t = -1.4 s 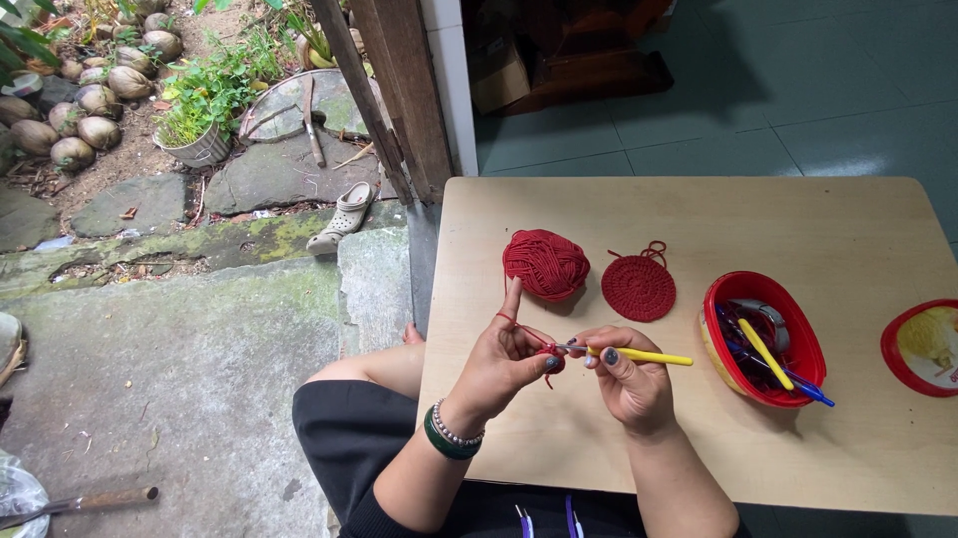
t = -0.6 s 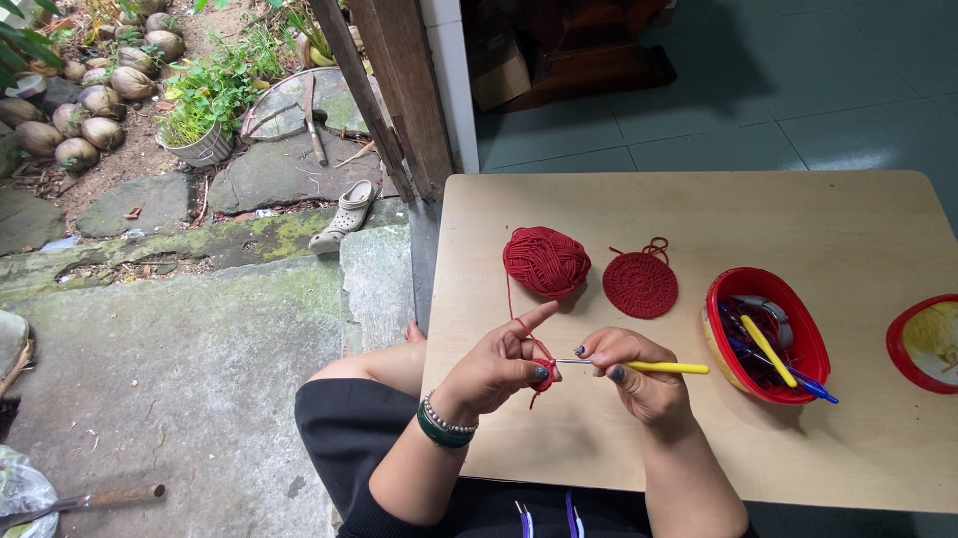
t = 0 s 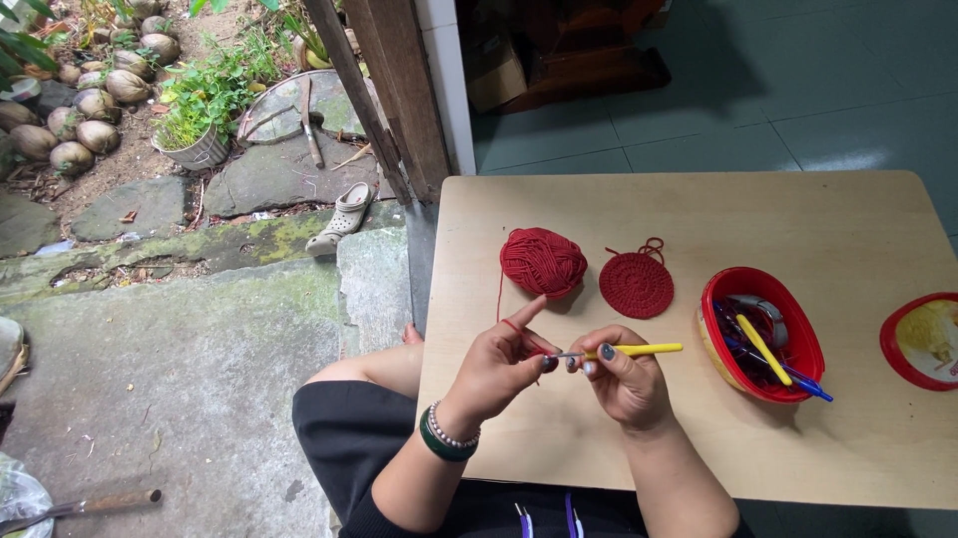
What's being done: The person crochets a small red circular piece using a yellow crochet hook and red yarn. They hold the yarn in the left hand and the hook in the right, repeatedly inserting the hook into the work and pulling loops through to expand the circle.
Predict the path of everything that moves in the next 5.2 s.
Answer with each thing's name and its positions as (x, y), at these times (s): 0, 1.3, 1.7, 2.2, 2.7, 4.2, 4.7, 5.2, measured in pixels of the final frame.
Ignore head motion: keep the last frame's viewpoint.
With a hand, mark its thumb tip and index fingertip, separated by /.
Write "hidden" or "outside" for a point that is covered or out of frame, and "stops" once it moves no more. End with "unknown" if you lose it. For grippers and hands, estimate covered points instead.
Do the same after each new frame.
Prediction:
yellow crochet hook: (620, 351) (610, 352) (617, 355) (619, 369) (613, 379) (610, 382) (619, 373) (605, 351)
small unfinished red crochet piece: (542, 359) (551, 352) (543, 362) (530, 361) (523, 364) (518, 366) (522, 363) (539, 347)
left hand: (552, 364)/(546, 300) (555, 355)/(544, 342) (548, 364)/(534, 296) (535, 369)/(539, 300) (525, 371)/(542, 305) (519, 379)/(551, 314) (524, 377)/(557, 329) (546, 356)/(528, 286)
right hand: (603, 351)/(586, 347) (592, 348)/(579, 338) (596, 353)/(581, 341) (588, 366)/(576, 357) (578, 378)/(566, 368) (576, 385)/(563, 377) (595, 375)/(579, 371) (585, 344)/(572, 336)

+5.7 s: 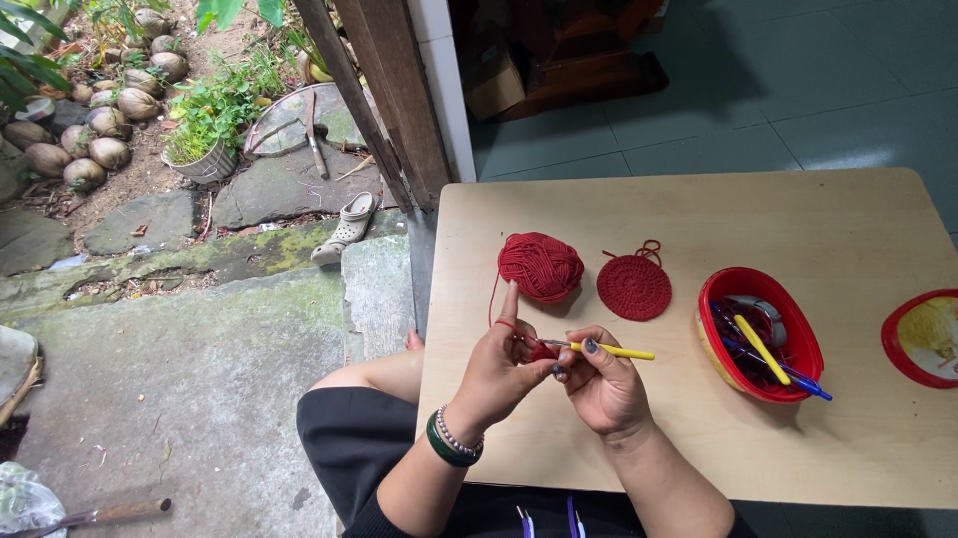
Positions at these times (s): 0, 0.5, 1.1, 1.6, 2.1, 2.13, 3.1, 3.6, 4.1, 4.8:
yellow crochet hook: (602, 348) (606, 343) (598, 354) (604, 355) (605, 360) (605, 360) (607, 351) (621, 354) (611, 360) (629, 357)
small unfinished red crochet piece: (540, 351) (541, 347) (544, 350) (545, 351) (544, 351) (543, 351) (552, 362) (541, 363) (544, 356) (570, 354)
left hand: (558, 368)/(511, 288) (557, 364)/(547, 316) (553, 360)/(554, 328) (549, 354)/(540, 310) (549, 357)/(542, 309) (549, 356)/(541, 308) (557, 370)/(557, 350) (547, 366)/(556, 342) (548, 359)/(548, 357) (576, 364)/(571, 334)
right hand: (587, 342)/(573, 335) (597, 336)/(584, 328) (591, 348)/(577, 337) (600, 348)/(586, 338) (601, 351)/(582, 339) (600, 352)/(581, 341) (609, 337)/(591, 342) (613, 344)/(594, 350) (601, 354)/(586, 347) (617, 345)/(606, 339)

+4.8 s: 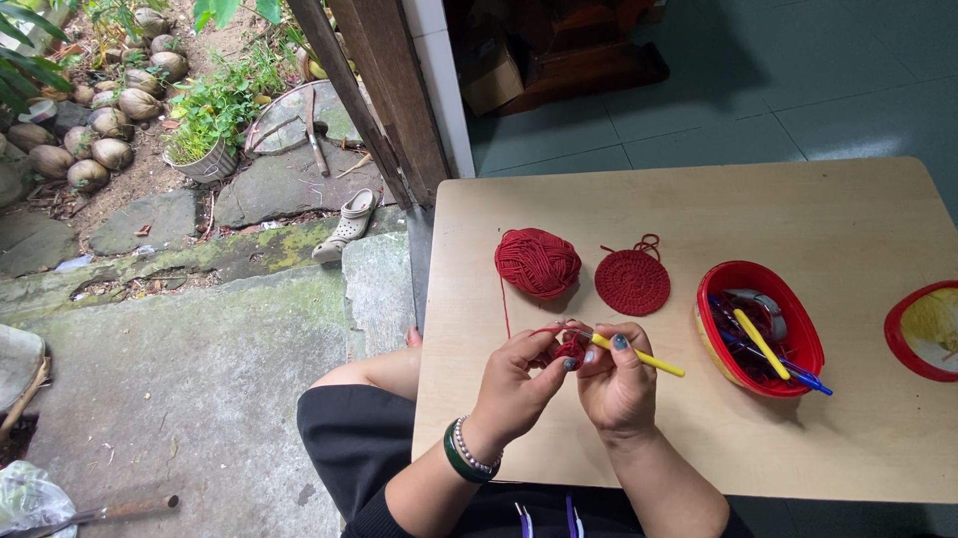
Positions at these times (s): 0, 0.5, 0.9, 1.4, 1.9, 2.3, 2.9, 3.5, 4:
yellow crochet hook: (629, 353) (629, 351) (632, 359) (630, 354) (629, 362) (629, 362) (624, 374) (601, 407) (585, 412)
small unfinished red crochet piece: (567, 350) (551, 360) (553, 376) (565, 375) (550, 383) (539, 376) (534, 363) (543, 351) (545, 354)
left hand: (573, 360)/(569, 330) (551, 358)/(553, 332) (557, 372)/(564, 338) (565, 383)/(563, 335) (549, 385)/(562, 346) (533, 379)/(553, 357) (532, 363)/(544, 314) (546, 348)/(526, 299) (550, 350)/(550, 309)
right hand: (616, 340)/(605, 335) (623, 346)/(608, 345) (623, 356)/(607, 357) (618, 351)/(602, 351) (617, 359)/(602, 362) (606, 361)/(595, 363) (590, 363)/(583, 361) (574, 392)/(569, 367) (564, 391)/(559, 371)

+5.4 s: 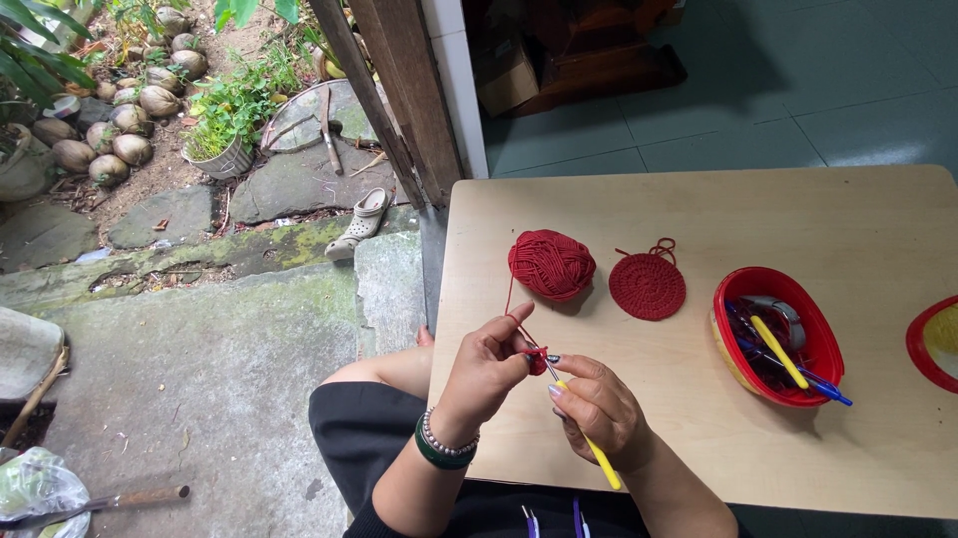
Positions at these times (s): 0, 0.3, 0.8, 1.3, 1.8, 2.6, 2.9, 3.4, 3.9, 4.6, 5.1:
yellow crochet hook: (582, 429) (583, 431) (589, 429) (601, 423) (589, 429) (617, 384) (593, 413) (585, 406) (605, 397) (619, 391) (638, 361)
left hand: (526, 362)/(532, 304) (527, 358)/(535, 348) (540, 358)/(543, 304) (546, 356)/(545, 354) (537, 350)/(542, 359) (525, 361)/(533, 363) (536, 353)/(530, 302) (534, 346)/(524, 296) (546, 352)/(530, 297) (540, 343)/(546, 324) (553, 361)/(557, 327)
right hand: (562, 409)/(556, 394) (563, 412)/(559, 396) (569, 406)/(567, 392) (577, 403)/(575, 386) (569, 407)/(565, 391) (591, 372)/(582, 376) (568, 395)/(566, 381) (566, 400)/(554, 388) (584, 393)/(575, 380) (594, 381)/(591, 366) (629, 344)/(615, 359)

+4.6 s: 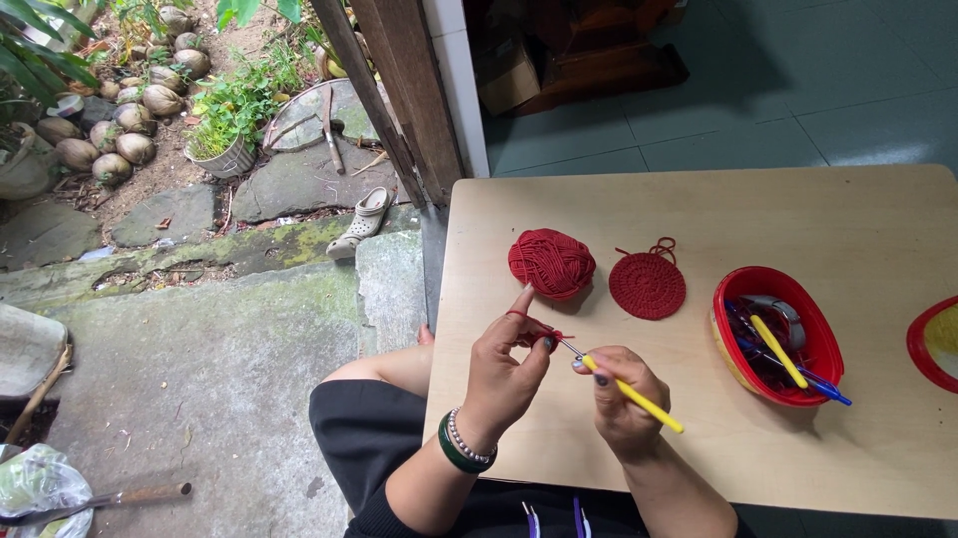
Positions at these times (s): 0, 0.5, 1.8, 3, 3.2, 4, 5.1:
yellow crochet hook: (623, 387) (637, 356) (603, 352) (599, 367) (626, 363) (618, 386) (618, 386)
yellow crochet hook: (775, 348) (775, 348) (775, 348) (775, 348) (775, 348) (792, 350) (629, 369)
small unfinished red crochet piece: (546, 342) (552, 362) (552, 360) (546, 347) (541, 343) (542, 358) (540, 359)
left hand: (544, 340)/(550, 321) (557, 358)/(561, 324) (562, 362)/(555, 306) (550, 341)/(543, 296) (542, 340)/(527, 294) (541, 352)/(526, 301) (536, 352)/(514, 301)
right hand: (597, 378)/(594, 363) (633, 342)/(618, 356) (604, 352)/(587, 338) (593, 358)/(591, 353) (625, 361)/(614, 342) (812, 369)/(826, 367) (617, 370)/(612, 360)

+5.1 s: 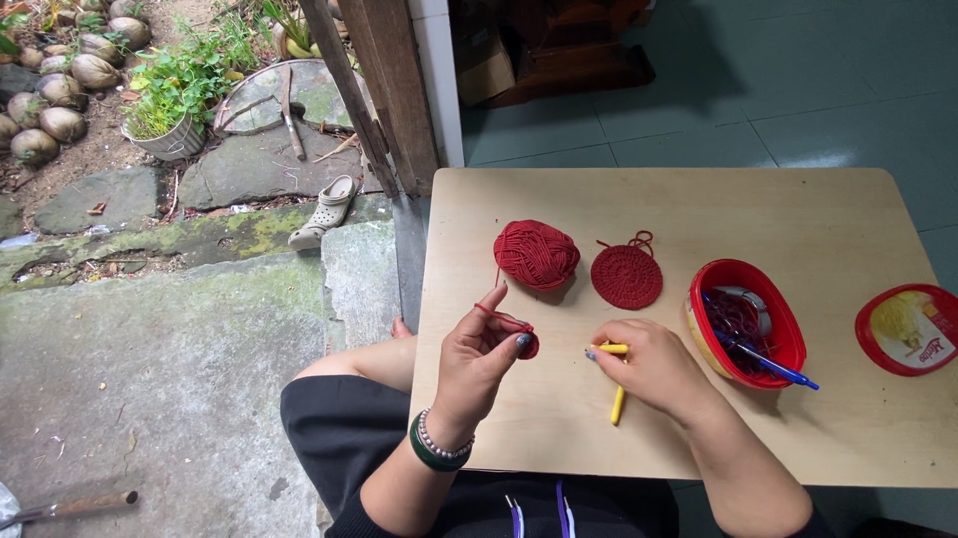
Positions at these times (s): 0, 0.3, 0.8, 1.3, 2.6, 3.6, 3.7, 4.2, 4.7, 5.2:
yellow crochet hook: (620, 350) (641, 344) (632, 401) (617, 412) (592, 411) (603, 385) (599, 377) (614, 367) (628, 360) (630, 369)
small unfinished red crochet piece: (525, 344) (528, 356) (526, 369) (527, 369) (543, 366) (544, 357) (546, 355) (541, 371) (531, 374) (527, 365)
left hand: (522, 337)/(499, 287) (529, 346)/(516, 296) (528, 356)/(544, 316) (530, 355)/(542, 316) (544, 357)/(522, 289) (549, 365)/(518, 294) (548, 360)/(519, 296) (543, 370)/(534, 303) (540, 370)/(537, 317) (531, 365)/(525, 303)
right hand: (599, 354)/(594, 345) (611, 332)/(589, 326) (594, 390)/(583, 378) (577, 397)/(567, 389) (565, 388)/(562, 361) (567, 365)/(552, 343) (574, 360)/(564, 338) (599, 369)/(580, 359) (609, 364)/(588, 360) (593, 366)/(573, 359)

